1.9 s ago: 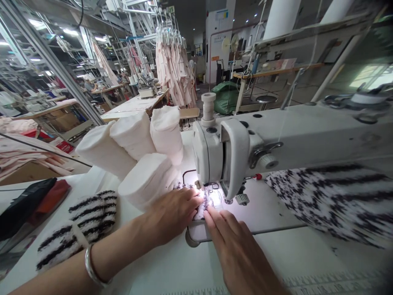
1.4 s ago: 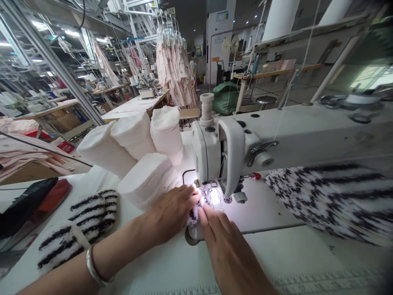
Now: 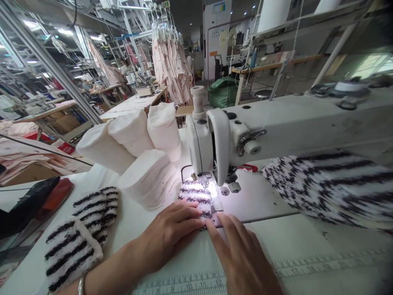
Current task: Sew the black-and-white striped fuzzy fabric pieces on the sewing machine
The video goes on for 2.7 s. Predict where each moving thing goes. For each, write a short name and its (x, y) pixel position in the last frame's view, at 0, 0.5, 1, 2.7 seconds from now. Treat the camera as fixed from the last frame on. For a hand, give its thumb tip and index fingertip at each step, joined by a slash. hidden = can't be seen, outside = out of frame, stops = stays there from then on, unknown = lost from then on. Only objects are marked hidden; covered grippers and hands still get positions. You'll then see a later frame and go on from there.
black-and-white striped fuzzy fabric piece: (196, 202) (192, 182) (185, 172) (188, 278)
left hand: (197, 231)/(208, 226) (197, 206)/(210, 203) (190, 195)/(195, 196) outside/(188, 274)
right hand: (233, 247)/(207, 221) (230, 218)/(207, 200) (238, 227)/(210, 203) (175, 236)/(183, 250)

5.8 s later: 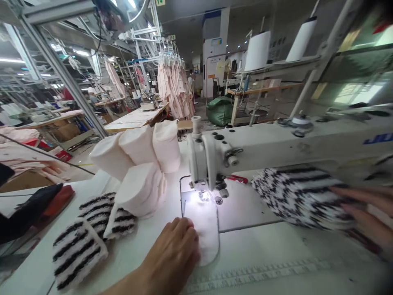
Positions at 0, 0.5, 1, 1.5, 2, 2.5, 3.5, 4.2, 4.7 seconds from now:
black-and-white striped fuzzy fabric piece: (310, 187) (331, 187) (231, 278) (183, 262) (203, 238) (200, 235) (199, 242) (196, 245) (197, 241)
left hand: (192, 250)/(197, 252) (206, 231)/(208, 231) (227, 256)/(237, 269) (185, 250)/(192, 241) (197, 220)/(196, 208) (198, 205)/(195, 195) (199, 210)/(198, 204) (198, 207)/(198, 209) (193, 207)/(196, 200)

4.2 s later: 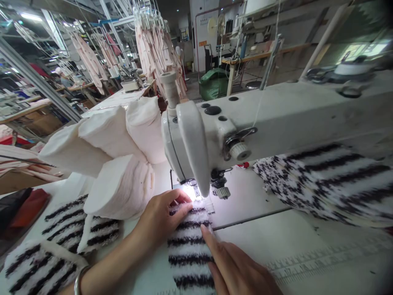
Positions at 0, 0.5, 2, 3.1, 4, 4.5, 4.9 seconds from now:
black-and-white striped fuzzy fabric piece: (191, 248) (191, 248) (189, 228) (185, 208) (177, 194) (177, 200) (188, 207)
left hand: (191, 204)/(191, 205) (184, 207)/(188, 197) (179, 240)/(181, 248) (182, 233)/(199, 230) (182, 210)/(191, 204) (181, 207)/(191, 201) (183, 207)/(187, 206)

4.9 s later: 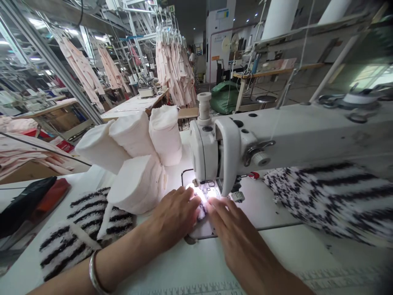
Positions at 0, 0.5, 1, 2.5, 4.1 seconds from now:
black-and-white striped fuzzy fabric piece: (200, 209) (199, 216) (197, 207) (185, 178) outside
left hand: (195, 208)/(198, 207) (188, 218)/(202, 206) (202, 232)/(207, 228) (193, 204)/(200, 202) outside
right hand: (226, 229)/(204, 208) (233, 221)/(207, 208) (260, 247)/(221, 220) (244, 231)/(215, 207) (204, 274)/outside

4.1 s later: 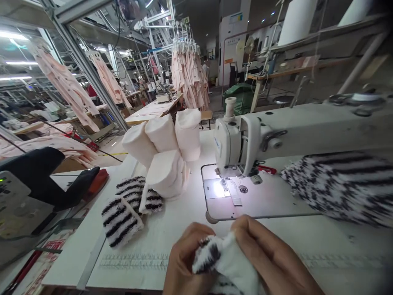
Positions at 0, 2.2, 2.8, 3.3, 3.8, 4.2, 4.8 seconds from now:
black-and-white striped fuzzy fabric piece: (218, 264) (136, 191) stops
black-and-white striped fuzzy fabric piece: (353, 175) (353, 175) outside (235, 229) (229, 228) stops
white lining fabric piece: (163, 166) (158, 165) (240, 216) hidden hidden hidden hidden
left hand: (227, 260)/(222, 257) (162, 151)/(162, 156) (304, 228)/(334, 248) (236, 218)/(237, 215) (226, 213)/(224, 209) (223, 201)/(222, 201) (223, 199)/(221, 197)

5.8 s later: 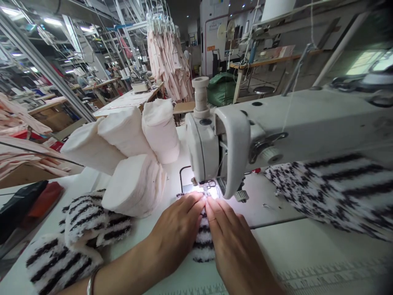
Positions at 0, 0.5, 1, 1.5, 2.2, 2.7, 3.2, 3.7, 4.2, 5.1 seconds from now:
black-and-white striped fuzzy fabric piece: (203, 229) (201, 227) (201, 228) (199, 221) (191, 191) (190, 198) (190, 203) (192, 215) (204, 210) (199, 206)
left hand: (198, 214)/(211, 203) (194, 231)/(201, 230) (192, 240)/(196, 247) (198, 245)/(215, 243) (192, 213)/(205, 204) (194, 208)/(203, 202) (192, 209)/(202, 201) (185, 210)/(201, 208) (198, 218)/(206, 206) (201, 234)/(213, 231)
right hand: (222, 228)/(206, 207) (232, 223)/(209, 219) (233, 225)/(215, 230) (229, 277)/(210, 245) (230, 228)/(203, 212) (232, 221)/(209, 207) (232, 237)/(204, 211) (225, 242)/(199, 214) (239, 213)/(209, 206) (248, 254)/(216, 225)

